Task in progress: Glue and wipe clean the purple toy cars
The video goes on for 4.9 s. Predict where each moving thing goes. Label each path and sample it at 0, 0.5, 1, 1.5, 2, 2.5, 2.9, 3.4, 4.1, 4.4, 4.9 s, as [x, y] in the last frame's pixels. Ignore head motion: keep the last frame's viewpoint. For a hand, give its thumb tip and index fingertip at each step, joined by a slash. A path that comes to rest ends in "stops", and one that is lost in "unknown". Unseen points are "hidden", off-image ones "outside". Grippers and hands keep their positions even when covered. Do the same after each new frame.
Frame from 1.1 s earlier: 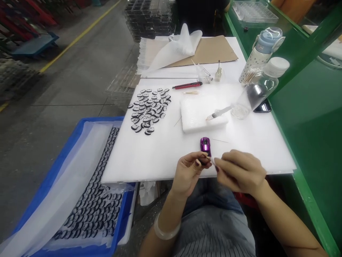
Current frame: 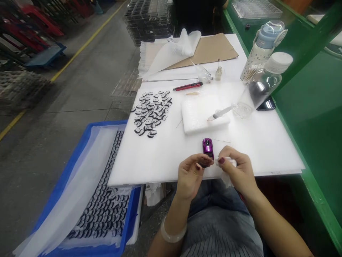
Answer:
purple toy car: [208, 148] [208, 148] [208, 148] [207, 148] [207, 150] [210, 153] [263, 137] [281, 150] [328, 183] outside outside
purple toy car: hidden hidden [283, 88] [283, 88] [283, 88] [283, 88] [283, 88] [283, 88] [318, 116] [254, 144] [214, 167]
white wiping cloth: [227, 171] [217, 165] [223, 154] [222, 153] [216, 153] [251, 133] [258, 135] stops
small black window piece: [205, 162] [205, 163] [209, 155] hidden hidden hidden hidden hidden hidden hidden hidden
left hand: [203, 164]/[207, 158] [204, 163]/[205, 156] [211, 157]/[213, 151] [204, 153]/[207, 146] [214, 159]/[212, 145] [208, 152]/[211, 144] [203, 153]/[204, 147] [205, 153]/[206, 148] [208, 154]/[209, 149] [215, 163]/[213, 141] [219, 179]/[220, 160]
right hand: [216, 159]/[220, 166] [223, 163]/[217, 163] [216, 153]/[215, 153] [214, 153]/[216, 155] [220, 157]/[215, 154] [242, 134]/[247, 130] [261, 146]/[269, 135] [302, 118]/[309, 112] [310, 127]/[311, 124] [261, 150]/[254, 142] [214, 118]/[212, 123]

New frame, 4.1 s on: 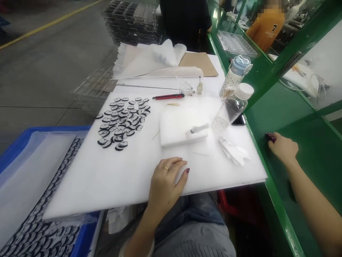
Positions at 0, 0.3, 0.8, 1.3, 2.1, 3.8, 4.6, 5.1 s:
purple toy car: [277, 196] [300, 220] [300, 220] [300, 220] hidden hidden hidden hidden
purple toy car: [271, 138] [217, 169] [186, 186] [192, 183] [191, 182] [194, 180] [190, 165] [190, 165]
glue syringe: [198, 129] [198, 129] [200, 130] [250, 169] [230, 168] [202, 123] [197, 123] [197, 123]
left hand: [184, 169]/[186, 163] [191, 177]/[190, 155] [194, 195]/[196, 175] [200, 186]/[198, 167] [199, 185]/[197, 170] [199, 189]/[197, 170] [44, 222]/[44, 225] [61, 209]/[52, 216]
right hand: [270, 141]/[271, 138] [233, 163]/[227, 156] [189, 134]/[188, 137] [246, 167]/[229, 178] [257, 161]/[224, 180] [206, 122]/[198, 135] unknown

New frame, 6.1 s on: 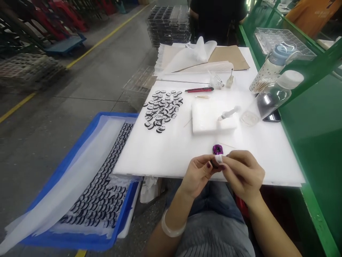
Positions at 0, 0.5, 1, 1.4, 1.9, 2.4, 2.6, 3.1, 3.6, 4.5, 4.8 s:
purple toy car: [217, 151] [217, 151] [217, 151] [217, 151] [217, 151] [217, 151] [219, 155] [218, 156] [218, 155] [220, 159] [220, 159]
white wiping cloth: [219, 159] [215, 162] [225, 183] [230, 184] [228, 165] [234, 162] [233, 161] [231, 161] [230, 160] [240, 160] [237, 160]
left hand: [212, 163]/[215, 158] [215, 163]/[217, 157] [220, 171]/[223, 159] [213, 166]/[219, 161] [213, 165]/[215, 159] [222, 164]/[223, 157] [223, 165]/[221, 155] [215, 160]/[219, 153] [215, 159]/[218, 152] [225, 169]/[217, 149] [217, 157]/[218, 149]
right hand: [223, 162]/[218, 159] [221, 169]/[218, 166] [222, 164]/[219, 170] [230, 163]/[230, 173] [232, 166]/[228, 165] [227, 158]/[225, 160] [227, 160]/[226, 161] [225, 159]/[225, 160] [225, 158]/[226, 159] [234, 155]/[233, 156] [230, 155]/[229, 156]

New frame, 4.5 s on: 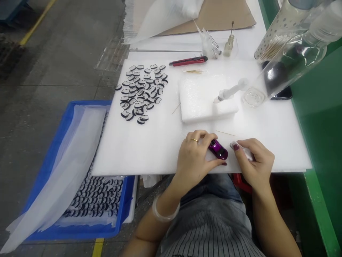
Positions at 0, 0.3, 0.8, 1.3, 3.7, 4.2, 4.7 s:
purple toy car: hidden hidden hidden hidden hidden [240, 146] [220, 159]
white wiping cloth: [242, 149] [238, 150] [226, 152] [266, 141] hidden hidden hidden
glue syringe: [231, 91] [231, 91] [231, 91] [231, 91] [231, 91] [231, 91] [234, 101]
left hand: [224, 160]/[215, 138] [214, 148]/[216, 139] [208, 145]/[216, 137] [212, 147]/[220, 139] unknown
right hand: [235, 146]/[233, 147] [231, 146]/[228, 147] [226, 157]/[222, 152] [257, 138]/[263, 130] unknown

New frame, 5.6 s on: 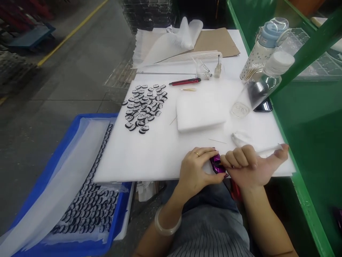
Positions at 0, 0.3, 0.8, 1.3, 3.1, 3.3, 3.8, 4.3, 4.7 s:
purple toy car: [217, 163] [217, 164] [217, 164] [218, 164] [212, 153] stops
white wiping cloth: [243, 140] [243, 140] [243, 140] [243, 140] hidden hidden hidden [267, 169] [217, 164]
glue syringe: [259, 153] [262, 155] [263, 162] [267, 174] [218, 105] stops
small black window piece: hidden hidden hidden hidden hidden hidden hidden [104, 181] [202, 165]
left hand: [223, 173]/[219, 154] [223, 173]/[219, 154] [222, 172]/[219, 154] [224, 173]/[219, 154] [73, 193]/[79, 193] [99, 189]/[96, 190] [102, 193]/[103, 191] [132, 176]/[123, 162] [198, 168]/[204, 160]
right hand: [295, 144]/[254, 166] [297, 146]/[254, 168] [303, 158]/[252, 173] [303, 178]/[254, 181] unknown

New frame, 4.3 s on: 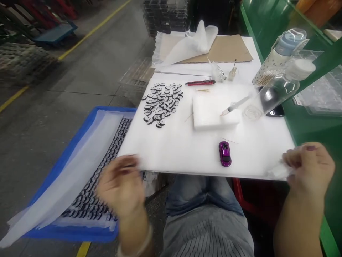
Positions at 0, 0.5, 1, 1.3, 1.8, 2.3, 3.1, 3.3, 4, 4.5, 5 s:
white wiping cloth: [281, 170] [234, 160] [225, 158] [233, 158] [226, 160] [232, 186] [219, 160] [227, 165] [324, 73] [296, 114] [305, 113]
clear bottle with white cap: [277, 91] [277, 91] [277, 91] [277, 91] [277, 91] [277, 91] [277, 91] [277, 91] [277, 99] [333, 92] [323, 91]
small black window piece: [131, 165] [218, 160] [217, 160] [218, 159] [218, 160] [219, 168] [213, 164] [217, 164] [216, 162] stops
left hand: [155, 163]/[146, 151] [217, 162]/[219, 156] [216, 159]/[218, 154] [217, 159]/[218, 154] [217, 161]/[219, 155] [220, 169]/[225, 162] [217, 165]/[218, 158] [216, 164]/[217, 158] [214, 162]/[218, 158] [213, 161]/[217, 159] [214, 159]/[218, 157]
right hand: [298, 145]/[303, 155] [236, 162]/[230, 161] [228, 164]/[225, 161] [237, 161]/[235, 161] [229, 163]/[224, 160] [222, 163]/[225, 171] [224, 167]/[218, 161] [231, 168]/[226, 165] [302, 81]/[322, 67] [310, 98]/[305, 100] [326, 102]/[324, 95]

